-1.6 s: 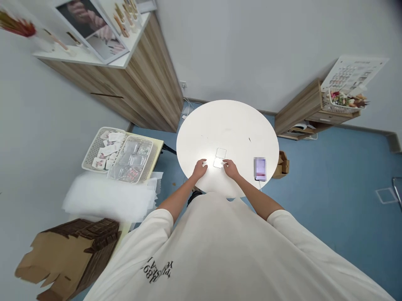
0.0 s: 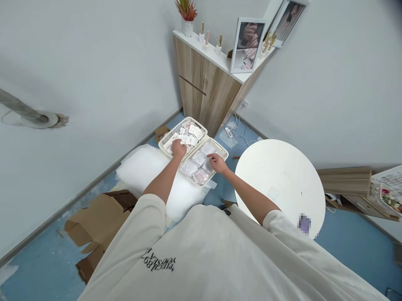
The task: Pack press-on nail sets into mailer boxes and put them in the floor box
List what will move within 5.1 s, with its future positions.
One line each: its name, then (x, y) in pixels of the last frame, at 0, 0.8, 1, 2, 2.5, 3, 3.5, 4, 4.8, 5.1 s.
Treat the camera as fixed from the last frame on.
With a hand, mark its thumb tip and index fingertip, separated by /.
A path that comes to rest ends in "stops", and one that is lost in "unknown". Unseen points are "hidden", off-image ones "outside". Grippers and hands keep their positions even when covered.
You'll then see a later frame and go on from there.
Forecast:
press-on nail set card: hidden (178, 144) (178, 143) (266, 184) (283, 206) (275, 204) (275, 202) (275, 202) (273, 198) (273, 198)
left hand: (184, 146)/(183, 141) (176, 143)/(179, 141) (175, 142)/(177, 142) (261, 177)/(261, 177) (268, 200)/(269, 197) (267, 203)/(266, 199) (270, 195)/(270, 189) (274, 195)/(272, 187) (264, 207)/(270, 202) (264, 210)/(270, 204)
right hand: (211, 160)/(207, 157) (205, 156)/(200, 154) (202, 156)/(197, 154) (267, 185)/(265, 186) (281, 207)/(281, 208) (275, 208)/(273, 205) (282, 202)/(280, 197) (287, 197)/(282, 194) (272, 211)/(272, 202) (271, 213)/(271, 202)

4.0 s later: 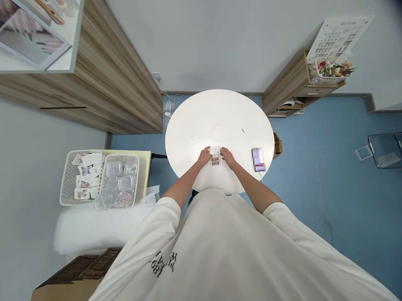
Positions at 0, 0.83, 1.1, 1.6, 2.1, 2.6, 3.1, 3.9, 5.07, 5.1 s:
clear hinged plastic case: (215, 156) (214, 157) (214, 157) (204, 156) (185, 151) stops
press-on nail set card: (215, 161) (214, 158) (214, 157) (204, 156) (184, 151) stops
left hand: (212, 156)/(210, 148) (208, 174)/(213, 164) (209, 176)/(214, 165) (201, 175)/(204, 164) (179, 168)/(183, 158) (177, 171)/(182, 157) (189, 190)/(191, 173) (164, 225)/(159, 212) (121, 244)/(126, 235) (120, 244)/(125, 235)
right hand: (221, 149)/(220, 148) (219, 170)/(217, 161) (219, 173)/(217, 161) (211, 173)/(207, 161) (189, 168)/(187, 155) (191, 171)/(187, 157) (203, 190)/(199, 176) (186, 211)/(184, 199) (137, 238)/(137, 228) (136, 239)/(136, 228)

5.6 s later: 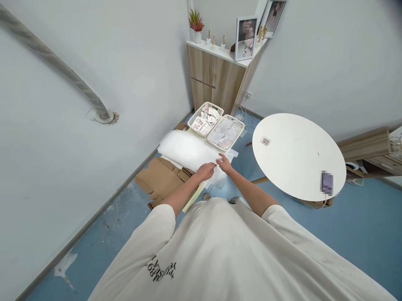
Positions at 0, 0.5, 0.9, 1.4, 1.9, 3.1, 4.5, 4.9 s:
white foam wrap sheet: (195, 154) (205, 158) (237, 162) (273, 162) (279, 158) (284, 155) stops
left hand: (212, 169)/(216, 166) (223, 171)/(228, 168) (246, 169)/(250, 165) (271, 166)/(272, 162) (277, 169)/(277, 165) (278, 167)/(280, 165) (263, 141)/(267, 140) (268, 144)/(271, 142)
right hand: (218, 160)/(219, 154) (243, 162)/(240, 155) (273, 162)/(270, 155) (297, 160)/(296, 155) (301, 165)/(302, 162) (293, 171)/(291, 168) (288, 168)/(286, 165) (290, 172)/(289, 168)

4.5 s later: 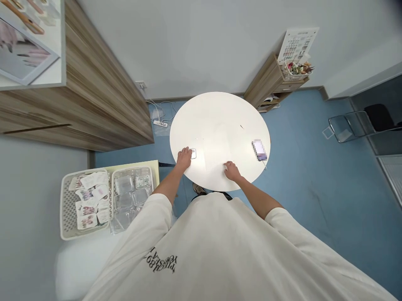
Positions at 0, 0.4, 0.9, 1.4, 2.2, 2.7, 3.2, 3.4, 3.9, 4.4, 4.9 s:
clear hinged plastic case: (192, 153) (197, 153) (218, 155) (219, 153) (219, 152) hidden hidden hidden hidden hidden hidden
press-on nail set card: (192, 153) (197, 153) (218, 155) (219, 153) (219, 152) hidden hidden hidden hidden hidden hidden
left hand: (187, 160)/(192, 153) (194, 159)/(196, 153) (216, 160)/(218, 154) (218, 159)/(220, 152) (217, 152)/(217, 149) (217, 162)/(221, 156) (216, 158)/(219, 153) (218, 163)/(220, 158) (222, 171)/(221, 165) (217, 161)/(219, 155) (215, 164)/(217, 153)
right hand: (227, 170)/(224, 165) (230, 171)/(227, 165) (232, 169)/(227, 165) (233, 167)/(227, 166) (229, 155)/(227, 155) (228, 150)/(226, 150) (233, 157)/(227, 153) (229, 164)/(223, 160) (228, 169)/(224, 167) (223, 156)/(220, 156) (225, 155)/(222, 150)

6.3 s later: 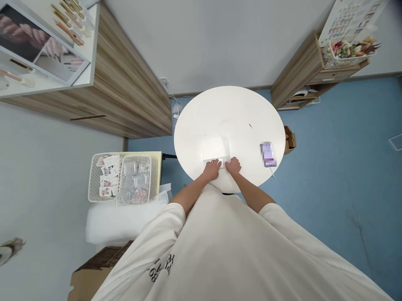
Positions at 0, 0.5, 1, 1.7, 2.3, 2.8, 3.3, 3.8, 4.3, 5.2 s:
white foam wrap sheet: (216, 154) (213, 154) (212, 155) (217, 153) (217, 153) (217, 154) (219, 154) (216, 156) (214, 155) (194, 152)
left hand: (216, 172)/(222, 163) (209, 167)/(213, 157) (206, 167)/(201, 162) (215, 166)/(215, 165) (214, 166)/(218, 164) (213, 167)/(218, 163) (215, 169)/(220, 164) (217, 169)/(218, 165) (214, 170)/(213, 158) (193, 166)/(194, 154)
right hand: (228, 163)/(230, 161) (221, 167)/(219, 164) (220, 171)/(217, 167) (222, 176)/(217, 166) (223, 176)/(216, 165) (223, 175)/(217, 170) (224, 175)/(218, 169) (222, 168)/(218, 166) (219, 158)/(217, 153) (200, 161)/(196, 151)

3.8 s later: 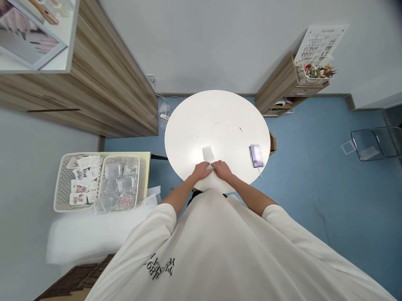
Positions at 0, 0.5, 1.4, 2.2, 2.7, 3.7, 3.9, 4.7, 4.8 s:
white foam wrap sheet: (209, 157) (207, 156) (186, 153) (181, 152) stops
left hand: (210, 170)/(211, 166) (207, 171)/(206, 159) (186, 167)/(187, 155) (181, 166)/(184, 157) (197, 190)/(197, 177) (159, 265)/(151, 253) (133, 296)/(125, 286) outside outside
right hand: (215, 169)/(211, 167) (212, 160)/(210, 155) (192, 163)/(188, 152) (205, 172)/(204, 165) (218, 184)/(214, 177) (174, 241)/(167, 234) (151, 266)/(142, 260) outside outside

